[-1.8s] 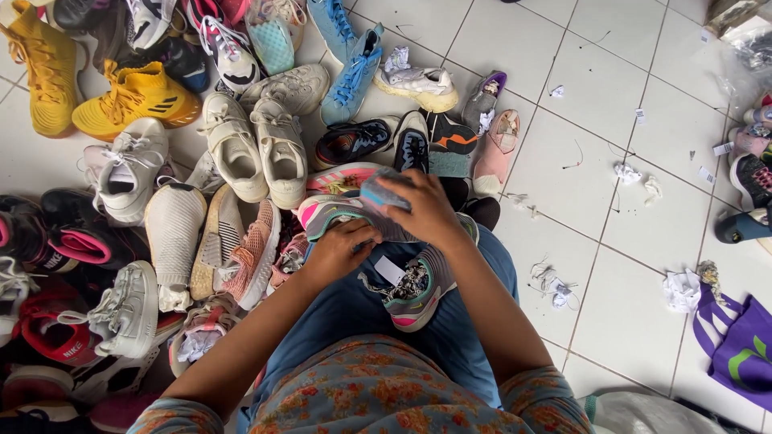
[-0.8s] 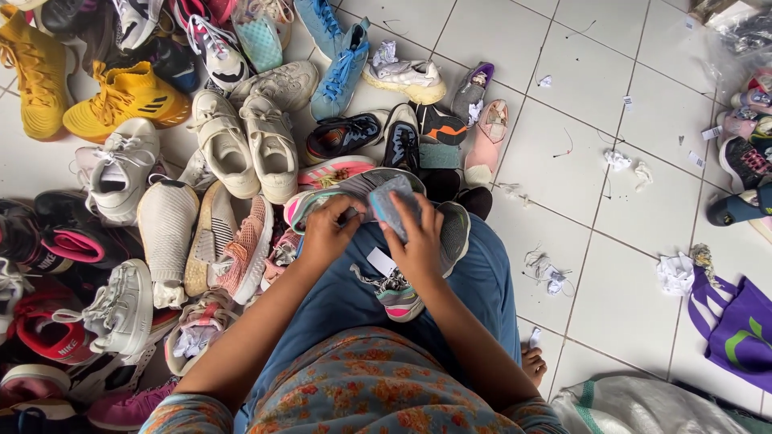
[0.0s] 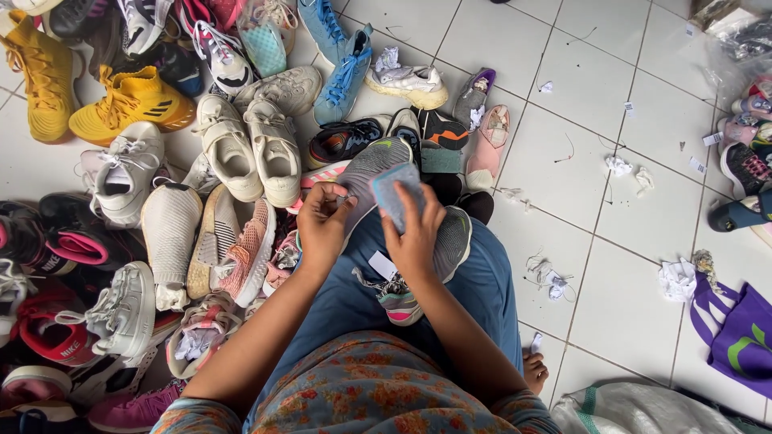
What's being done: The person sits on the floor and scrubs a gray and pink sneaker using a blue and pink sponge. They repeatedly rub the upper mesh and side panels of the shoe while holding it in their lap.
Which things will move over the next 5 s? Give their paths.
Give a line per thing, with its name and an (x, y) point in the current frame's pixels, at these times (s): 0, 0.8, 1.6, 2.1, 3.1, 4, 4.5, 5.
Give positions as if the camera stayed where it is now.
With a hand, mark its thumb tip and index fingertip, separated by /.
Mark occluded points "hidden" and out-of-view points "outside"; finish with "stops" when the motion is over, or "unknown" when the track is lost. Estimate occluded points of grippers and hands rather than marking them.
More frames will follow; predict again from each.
blue and pink sponge: (397, 195) (385, 201) (351, 226) (375, 212) (370, 250) (410, 231) (430, 182) (380, 187)
gray and pink sneaker: (362, 183) (357, 180) (338, 162) (325, 163) (352, 168) (332, 184) (351, 167) (351, 166)
left hand: (352, 199)/(345, 192) (336, 184)/(323, 180) (318, 171)/(306, 172) (305, 168)/(292, 169) (352, 208)/(332, 189) (349, 239)/(335, 234) (325, 146)/(324, 156) (326, 159)/(326, 167)
right hand: (384, 213)/(397, 186) (370, 217)/(385, 192) (342, 249)/(348, 223) (364, 232)/(394, 195) (368, 257)/(374, 224) (400, 234)/(401, 214) (406, 210)/(461, 165) (366, 208)/(390, 175)

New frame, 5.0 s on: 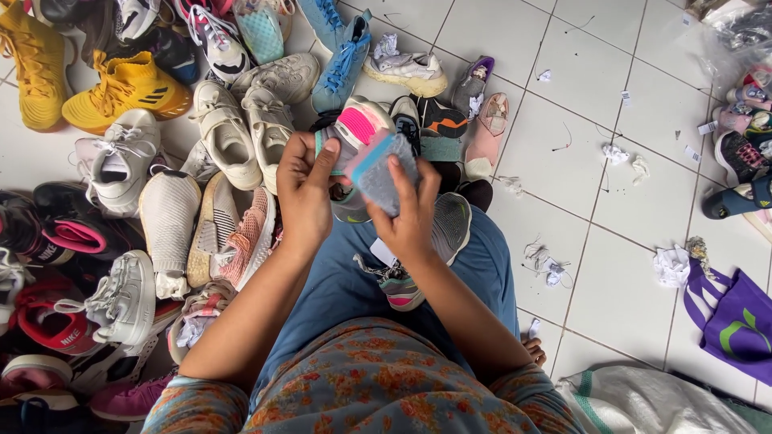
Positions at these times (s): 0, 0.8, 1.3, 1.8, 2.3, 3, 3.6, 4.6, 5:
blue and pink sponge: (382, 172) (426, 158) (421, 156) (384, 180) (399, 160) (397, 149) (371, 158) (375, 187) (391, 178)
gray and pink sneaker: (353, 151) (354, 140) (335, 135) (338, 147) (351, 165) (358, 174) (361, 189) (349, 149) (342, 150)
left hand: (329, 144)/(329, 152) (359, 167)/(354, 169) (376, 191)/(363, 197) (364, 214)/(344, 224) (355, 226)/(336, 236) (350, 234)/(335, 244) (353, 240)/(338, 249) (358, 220)/(339, 227) (358, 191)/(345, 192)
right hand: (368, 194)/(393, 160) (404, 181)/(436, 144) (401, 185)/(424, 138) (377, 209)/(380, 162) (391, 182)/(399, 141) (389, 169)/(399, 131) (370, 182)/(371, 139) (379, 220)/(373, 169) (383, 212)/(391, 160)

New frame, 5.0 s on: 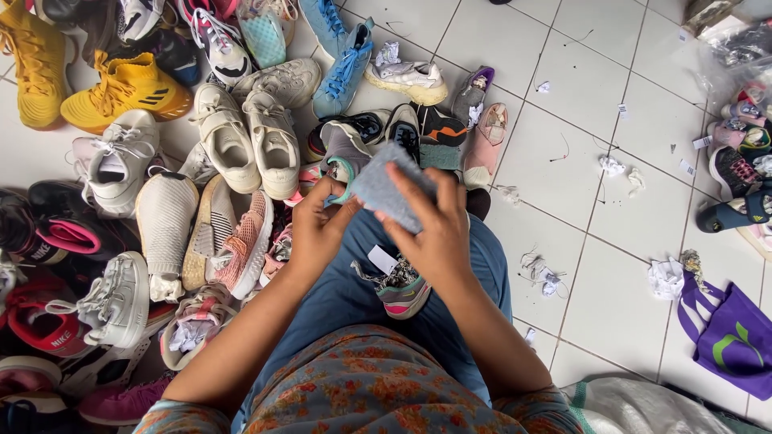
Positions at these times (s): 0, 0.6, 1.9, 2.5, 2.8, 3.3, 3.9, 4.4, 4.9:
blue and pink sponge: (392, 187) (387, 183) (378, 191) (466, 202) (460, 221) (462, 229) (550, 208) (476, 148) (391, 165)
gray and pink sneaker: (344, 157) (358, 143) (334, 137) (392, 182) (391, 221) (389, 222) (368, 257) stops
gray and pink sneaker with white tag: (410, 277) (410, 277) (410, 277) (410, 277) (410, 277) (410, 277) (457, 229) (391, 179) (364, 187)
left hand: (358, 199)/(346, 199) (336, 155)/(331, 166) (296, 136)/(293, 151) (365, 219)/(360, 213) (362, 271)/(357, 268) (371, 281)/(380, 262) (413, 290)/(404, 198) (374, 228)/(357, 183) (354, 232)/(342, 171)
right hand: (384, 221)/(393, 170) (374, 213)/(398, 177) (366, 214)/(391, 185) (465, 197)/(482, 195) (468, 211)/(457, 228) (473, 217)/(465, 235) (592, 211)/(547, 198) (475, 165)/(499, 125) (386, 196)/(393, 153)

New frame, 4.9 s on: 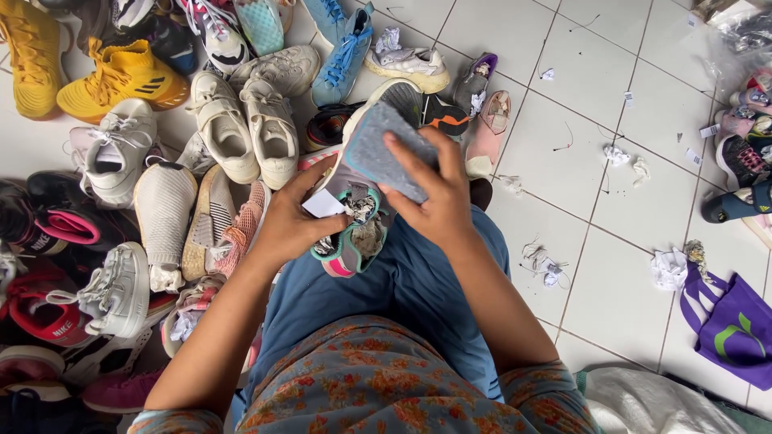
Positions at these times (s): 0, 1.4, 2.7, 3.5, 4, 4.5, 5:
blue and pink sponge: (390, 152) (371, 159) (432, 136) (423, 135) (392, 166) (412, 126) (416, 152)
gray and pink sneaker with white tag: (362, 175) (358, 176) (360, 160) (359, 159) (359, 157) (358, 160) (354, 152)
left hand: (353, 221)/(341, 160) (346, 224)/(332, 167) (342, 220)/(330, 155) (338, 225)/(325, 170) (349, 220)/(336, 156) (343, 223)/(330, 163) (340, 203)/(319, 158)
right hand: (386, 184)/(392, 140) (369, 196)/(367, 149) (418, 159)/(438, 121) (416, 162)/(437, 123) (382, 194)/(400, 155) (401, 158)/(419, 114) (406, 177)/(434, 140)

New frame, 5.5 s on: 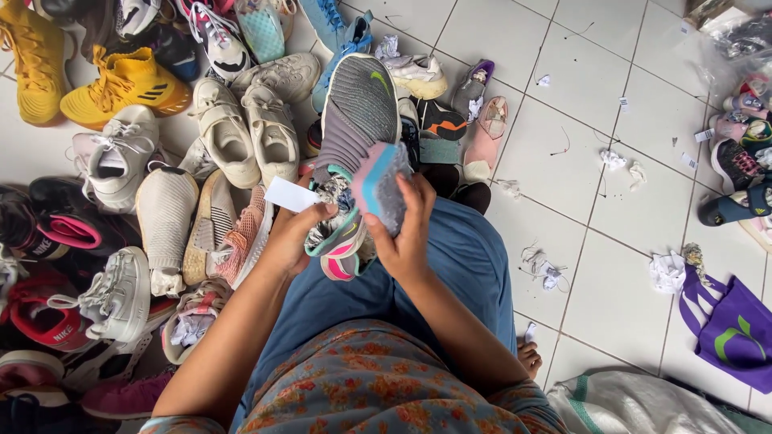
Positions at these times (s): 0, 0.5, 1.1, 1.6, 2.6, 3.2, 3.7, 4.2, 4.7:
blue and pink sponge: (382, 186) (409, 145) (340, 187) (335, 164) (391, 165) (443, 193) (445, 202) (432, 207) (424, 207)
gray and pink sneaker with white tag: (353, 152) (348, 159) (316, 224) (305, 214) (352, 168) (410, 168) (415, 177) (397, 175) (397, 169)
left hand: (331, 205)/(315, 178) (343, 218)/(324, 166) (315, 243)/(314, 190) (302, 243)/(291, 182) (343, 223)/(327, 173) (399, 209)/(382, 169) (406, 211)/(386, 181) (365, 212)/(369, 206) (375, 199)/(378, 205)
right hand: (368, 216)/(399, 175) (397, 170)/(416, 133) (350, 218)/(322, 178) (343, 196)/(328, 151) (380, 190)/(405, 153) (428, 212)/(461, 183) (443, 205)/(462, 193) (430, 205)/(446, 190) (424, 205)/(435, 191)

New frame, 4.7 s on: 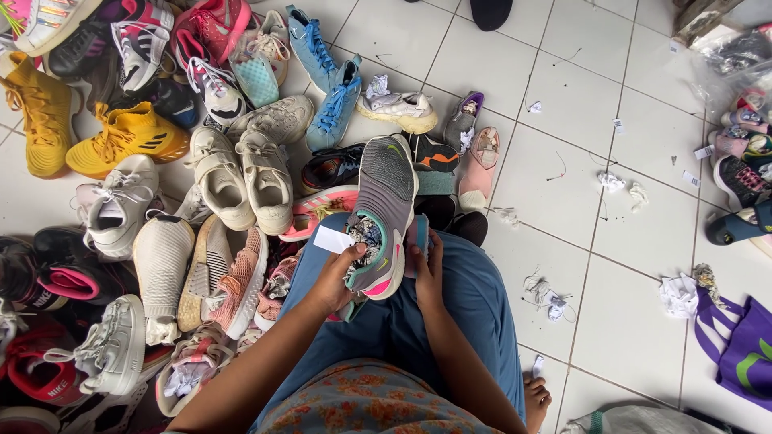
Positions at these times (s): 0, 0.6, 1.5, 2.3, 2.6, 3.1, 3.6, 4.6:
blue and pink sponge: (416, 245) (423, 240) (421, 242) (421, 243) (423, 243) (406, 239) (423, 217) (421, 213)
left hand: (360, 246)/(365, 250) (351, 247)/(358, 257) (358, 246)/(363, 255) (361, 245)/(366, 259) (362, 244)/(368, 261) (371, 249)/(372, 242) (360, 249)/(359, 236) (369, 259)/(348, 226)
right hand: (415, 244)/(427, 228) (427, 242)/(437, 225) (420, 246)/(436, 225) (421, 247)/(435, 225) (421, 248)/(435, 227) (398, 259)/(421, 218) (415, 233)/(436, 201) (413, 231)/(437, 197)

